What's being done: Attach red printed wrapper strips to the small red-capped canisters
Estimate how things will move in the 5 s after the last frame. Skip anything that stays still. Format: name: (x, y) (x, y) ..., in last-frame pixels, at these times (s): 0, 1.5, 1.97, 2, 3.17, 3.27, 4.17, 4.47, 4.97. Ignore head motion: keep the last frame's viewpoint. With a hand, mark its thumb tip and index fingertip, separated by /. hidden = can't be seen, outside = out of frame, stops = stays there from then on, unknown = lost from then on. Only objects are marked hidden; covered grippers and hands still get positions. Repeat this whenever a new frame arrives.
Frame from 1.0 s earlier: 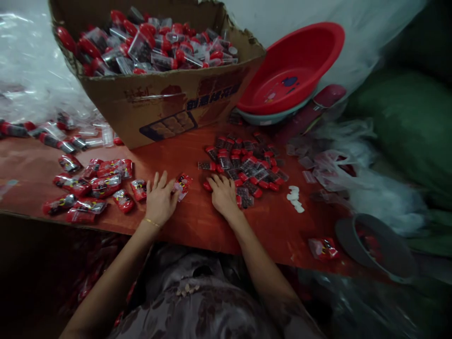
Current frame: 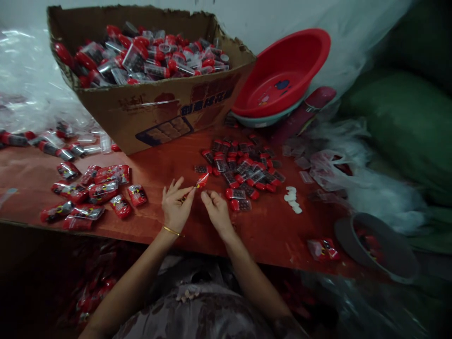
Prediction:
small red-capped canister: hidden (216, 225) (210, 219) (210, 218) (203, 204) (197, 203) (117, 211) stops
red printed wrapper sleeve: (202, 181) (195, 200) (200, 205) (200, 205) (198, 196) (191, 198) (115, 211) stops
small red-capped canister: (241, 204) (241, 204) (241, 204) (241, 204) (241, 204) (241, 204) (234, 207) (216, 203) (217, 203)
red printed wrapper sleeve: hidden hidden hidden hidden hidden hidden (185, 200) (187, 199) (194, 198)
left hand: (193, 191)/(194, 188) (194, 198)/(193, 202) (201, 203)/(198, 206) (203, 205)/(200, 206) (215, 214)/(216, 215) unknown
right hand: (203, 193)/(201, 195) (225, 225)/(217, 224) (221, 222)/(213, 220) (220, 221)/(212, 220) (212, 210)/(211, 214) (207, 212)/(206, 213) (229, 210)/(236, 201) (210, 206)/(215, 197) (200, 201)/(201, 193)

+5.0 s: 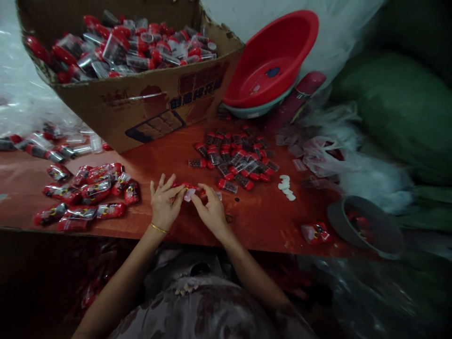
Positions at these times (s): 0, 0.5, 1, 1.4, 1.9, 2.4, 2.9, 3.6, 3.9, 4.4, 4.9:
small red-capped canister: (206, 195) (206, 195) (210, 197) (213, 206) (206, 208) (204, 203) (201, 203) (201, 203) (198, 206) (204, 210) (209, 199)
red printed wrapper sleeve: (188, 192) (186, 199) (182, 199) (185, 197) (188, 198) (188, 194) (186, 191) (184, 192) (184, 192) (177, 186) (189, 189)
left hand: (184, 191)/(186, 185) (190, 201)/(189, 202) (183, 194)/(182, 198) (186, 192)/(187, 196) (192, 195)/(191, 201) (199, 199)/(194, 198) (192, 196)/(193, 199) (189, 195)/(194, 199) (189, 193)/(189, 207) (181, 185)/(189, 191) (193, 191)/(200, 198)
right hand: (194, 195)/(195, 187) (195, 200)/(192, 210) (213, 201)/(216, 189) (213, 210)/(214, 204) (216, 213)/(203, 208) (213, 211)/(202, 198) (203, 209)/(204, 196) (201, 209)/(201, 199) (199, 214)/(198, 201) (203, 213)/(201, 203) (194, 202)/(190, 198)

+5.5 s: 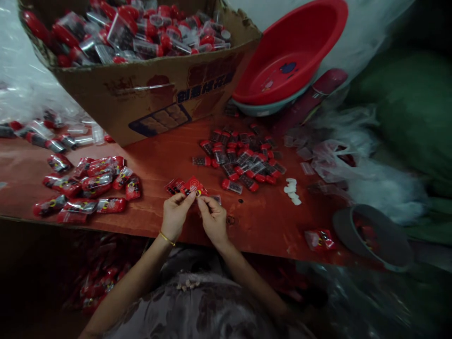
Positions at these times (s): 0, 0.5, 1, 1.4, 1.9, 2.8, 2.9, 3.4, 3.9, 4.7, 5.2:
small red-capped canister: (213, 200) (211, 202) (209, 211) (206, 206) (203, 205) (197, 203) (198, 202) (201, 196) (200, 198) (196, 196) (185, 195)
red printed wrapper sleeve: (196, 189) (183, 190) (187, 193) (184, 192) (184, 190) (181, 190) (182, 190) (190, 183) (190, 187) (187, 187) (180, 192)
left hand: (195, 194)/(196, 196) (184, 189)/(179, 197) (188, 193)/(187, 200) (192, 197)/(192, 194) (196, 198)/(194, 196) (194, 194)/(195, 197) (196, 196)/(195, 197) (199, 199)/(206, 207) (205, 193)/(207, 190) (202, 197)/(203, 195) (203, 204)/(203, 199)
right hand: (199, 200)/(194, 203) (208, 206)/(213, 193) (212, 219)/(215, 205) (206, 212)/(210, 200) (201, 211)/(204, 199) (198, 210)/(200, 201) (198, 209)/(200, 201) (201, 204)/(204, 192) (196, 207)/(199, 196) (197, 207)/(200, 194) (199, 209)/(196, 208)

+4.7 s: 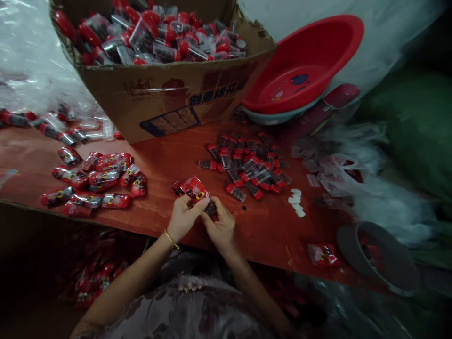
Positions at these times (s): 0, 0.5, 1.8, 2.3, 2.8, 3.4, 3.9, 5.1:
small red-capped canister: (203, 199) (193, 197) (132, 187) (120, 181) stops
red printed wrapper sleeve: (196, 189) (190, 193) (130, 185) (120, 179) stops
red printed wrapper sleeve: hidden hidden (185, 192) (185, 192) (185, 192) (186, 192) (194, 183) (199, 188)
left hand: (208, 200)/(208, 198) (209, 207)/(209, 202) (146, 191)/(147, 195) (123, 181)/(125, 177) (112, 183)/(105, 176) (187, 194)/(189, 189) (193, 192)/(196, 181) (205, 192)/(201, 194)
right hand: (201, 209)/(205, 197) (204, 211)/(200, 211) (212, 193)/(220, 186) (227, 196)/(232, 189) (227, 197)/(231, 189) (226, 196)/(231, 188) (199, 190)/(196, 192) (209, 191)/(201, 194)

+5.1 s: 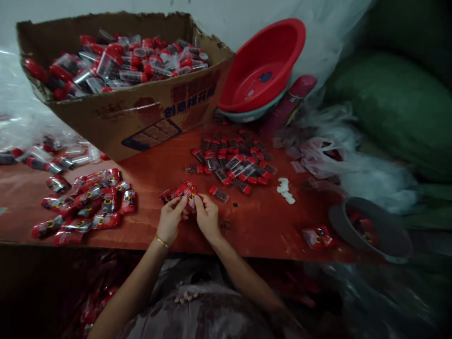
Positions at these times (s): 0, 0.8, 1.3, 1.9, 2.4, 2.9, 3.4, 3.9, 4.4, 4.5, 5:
small red-capped canister: (219, 193) (208, 218) (204, 219) (195, 209) (194, 206) (190, 206) (184, 204) (108, 192) (90, 204) stops
red printed wrapper sleeve: (187, 194) (187, 199) (189, 204) (185, 193) (187, 193) (183, 200) (177, 199) (107, 191) (91, 202) stops
small red-capped canister: (242, 186) (242, 186) (242, 186) (242, 186) (242, 186) (242, 186) (242, 186) (238, 184) (215, 205) (214, 206) (221, 202)
left hand: (190, 198)/(189, 200) (186, 196)/(186, 202) (188, 201)/(189, 206) (192, 204)/(194, 204) (188, 202)/(193, 212) (197, 206)/(201, 204) (189, 203)/(196, 202) (116, 184)/(130, 185) (192, 192)/(192, 183) (191, 191)/(193, 187) (192, 197)/(189, 185)
right hand: (195, 196)/(189, 200) (214, 219)/(208, 220) (210, 216)/(205, 222) (198, 215)/(194, 220) (205, 211)/(199, 215) (199, 214)/(193, 214) (193, 214)/(193, 215) (229, 185)/(232, 180) (223, 209)/(213, 200) (219, 208)/(211, 202) (196, 191)/(193, 193)

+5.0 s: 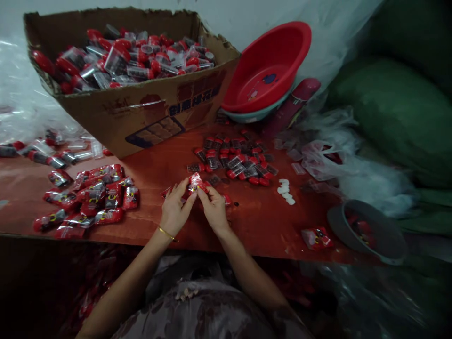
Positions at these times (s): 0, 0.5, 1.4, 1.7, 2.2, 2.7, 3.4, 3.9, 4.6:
small red-capped canister: (224, 201) (224, 201) (224, 201) (224, 201) (206, 210) (212, 219) (202, 210) (201, 208) (198, 205)
red printed wrapper sleeve: (196, 184) (189, 199) (193, 202) (194, 200) (184, 197) (195, 206) (191, 200) stops
left hand: (194, 194)/(191, 182) (191, 199)/(190, 197) (192, 198)/(191, 205) (193, 196)/(193, 199) (183, 195)/(183, 200) (193, 202)/(195, 202) (202, 210)/(202, 208) (204, 208)/(203, 208) (195, 207)/(201, 211)
right hand: (199, 189)/(196, 191) (199, 200)/(197, 203) (226, 212)/(224, 213) (214, 216)/(213, 213) (207, 214)/(208, 210) (211, 222)/(208, 220) (208, 212)/(204, 213) unknown

